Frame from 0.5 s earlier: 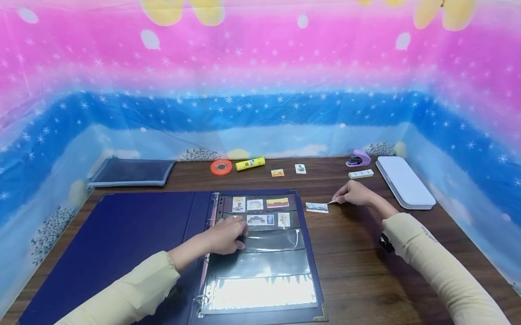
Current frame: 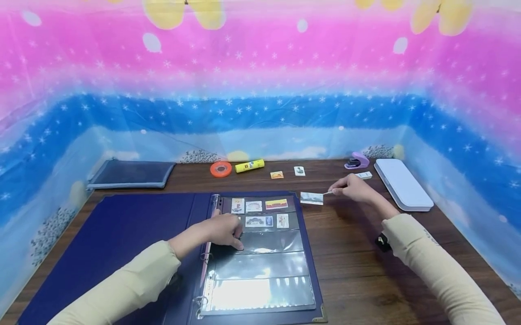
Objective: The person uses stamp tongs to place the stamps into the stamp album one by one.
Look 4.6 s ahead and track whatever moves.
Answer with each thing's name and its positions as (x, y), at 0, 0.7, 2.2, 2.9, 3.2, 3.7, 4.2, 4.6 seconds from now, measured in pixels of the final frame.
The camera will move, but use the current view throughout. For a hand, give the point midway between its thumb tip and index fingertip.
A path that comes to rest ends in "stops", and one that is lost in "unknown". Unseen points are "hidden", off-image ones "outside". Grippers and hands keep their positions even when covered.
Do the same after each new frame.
metal stamp tongs: (330, 192) (269, 216) (253, 230) (290, 170) (290, 169) (288, 173) (285, 178) (279, 210)
wide blue-and-white landscape stamp: (312, 198) (251, 226) (234, 242) stops
small orange-and-yellow stamp: (277, 175) (277, 175) (277, 175) (277, 175) (277, 175) (276, 176) (270, 183) (263, 218)
left hand: (236, 239) (229, 230) (231, 231) (230, 234) (231, 234) (231, 233) (231, 232) (236, 233)
right hand: (323, 190) (264, 209) (252, 223) (286, 168) (284, 168) (284, 169) (281, 175) (275, 206)

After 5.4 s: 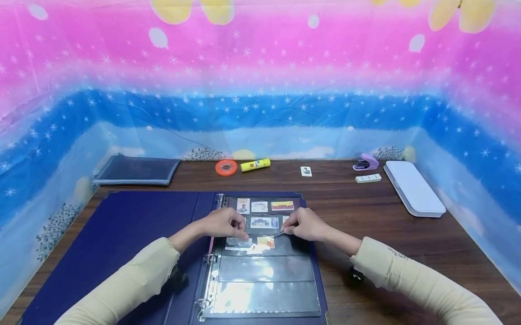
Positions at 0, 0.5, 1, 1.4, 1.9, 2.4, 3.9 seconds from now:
metal stamp tongs: (280, 235) (280, 237) (280, 236) (296, 200) (315, 164) (318, 168) (305, 184)
white stamp with dark green figure: (306, 171) (306, 171) (306, 171) (306, 171) (306, 171) (306, 171) (292, 192)
left hand: (240, 234) (240, 234) (239, 234) (239, 234) (238, 234) (239, 234) (250, 232)
right hand: (278, 227) (277, 230) (276, 229) (291, 197) (308, 163) (312, 165) (302, 180)

